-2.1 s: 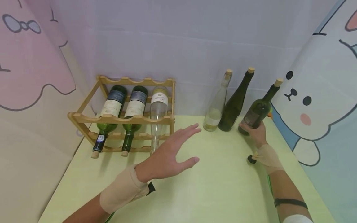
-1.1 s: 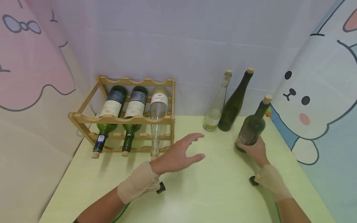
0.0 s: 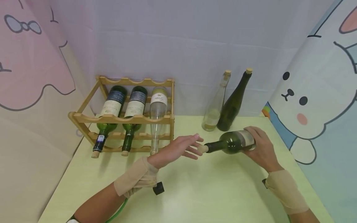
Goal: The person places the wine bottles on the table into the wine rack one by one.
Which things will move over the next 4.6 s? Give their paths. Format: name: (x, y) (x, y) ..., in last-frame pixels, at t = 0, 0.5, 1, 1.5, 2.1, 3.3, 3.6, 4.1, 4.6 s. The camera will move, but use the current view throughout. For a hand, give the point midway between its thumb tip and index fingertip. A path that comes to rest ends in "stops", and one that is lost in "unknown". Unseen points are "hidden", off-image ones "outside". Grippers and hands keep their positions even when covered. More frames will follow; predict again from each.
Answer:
dark green wine bottle with purple and cream label: (232, 142) (226, 147) (221, 151) (218, 152) (215, 152) (197, 138) (189, 130) (171, 111) (157, 101)
left hand: (201, 139) (207, 156) (206, 170) (200, 170) (193, 171) (171, 161) (167, 153) (156, 138) (148, 136)
right hand: (243, 140) (240, 139) (236, 143) (235, 144) (230, 147) (232, 133) (228, 128) (207, 116) (195, 106)

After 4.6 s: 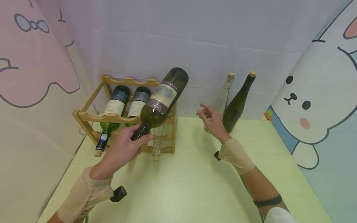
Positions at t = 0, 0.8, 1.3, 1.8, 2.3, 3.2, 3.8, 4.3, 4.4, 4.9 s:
dark green wine bottle with purple and cream label: (161, 101) (158, 106) (158, 106) (160, 101) (160, 98) (160, 97) (161, 94) stops
left hand: (151, 136) (155, 139) (160, 138) (161, 132) (161, 129) (160, 128) stops
right hand: (198, 108) (175, 99) stops

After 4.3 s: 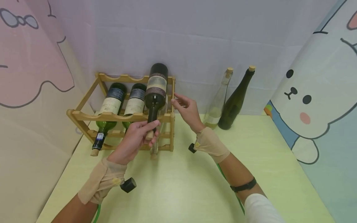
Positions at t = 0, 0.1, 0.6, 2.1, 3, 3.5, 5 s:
left hand: (159, 125) (159, 125) (159, 124) (140, 124) (145, 134) (204, 149) (214, 143)
right hand: (173, 97) (173, 97) (173, 97) (211, 121) (234, 127) (237, 115) (231, 118)

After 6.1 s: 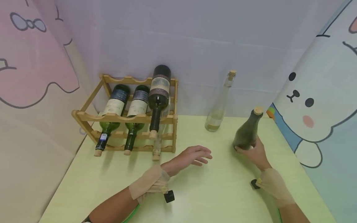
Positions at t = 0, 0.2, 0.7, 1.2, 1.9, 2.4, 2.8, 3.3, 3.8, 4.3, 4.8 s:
tapered green wine bottle with white floral label: (247, 133) (244, 137) (236, 144) (220, 157) (213, 161) (212, 161) (212, 161) (213, 160) (210, 156) (203, 148) (187, 127)
left hand: (210, 153) (208, 152) (208, 152) (211, 161) (208, 177) (202, 180) (201, 179) (200, 180) (192, 179) (184, 171) (167, 156)
right hand: (241, 139) (240, 140) (235, 144) (229, 149) (227, 151) (226, 151) (225, 152) (231, 151) (241, 140) (234, 135) (225, 134)

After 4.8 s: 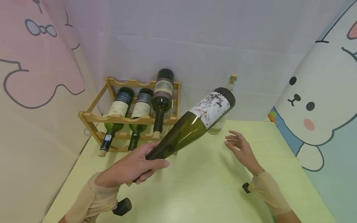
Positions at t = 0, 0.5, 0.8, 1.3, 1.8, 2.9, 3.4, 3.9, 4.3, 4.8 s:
tapered green wine bottle with white floral label: (190, 127) (164, 104) (152, 101) (135, 99) (130, 102) (132, 108) (132, 106) (133, 101) stops
left hand: (170, 156) (151, 141) (142, 135) (127, 136) (126, 136) (128, 140) (131, 136) (133, 131) (134, 129) (134, 125)
right hand: (226, 136) (219, 129) (211, 122) (201, 111) (185, 100) (178, 99) stops

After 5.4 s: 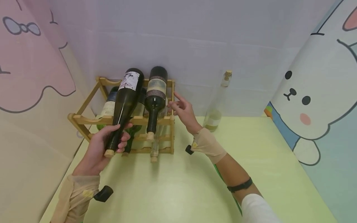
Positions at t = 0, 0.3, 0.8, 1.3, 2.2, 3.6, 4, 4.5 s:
left hand: (125, 126) (125, 128) (126, 128) (126, 125) (125, 124) (108, 133) (180, 164) (192, 168)
right hand: (171, 97) (172, 97) (172, 97) (172, 96) (173, 97) (217, 115) (211, 116) (209, 119)

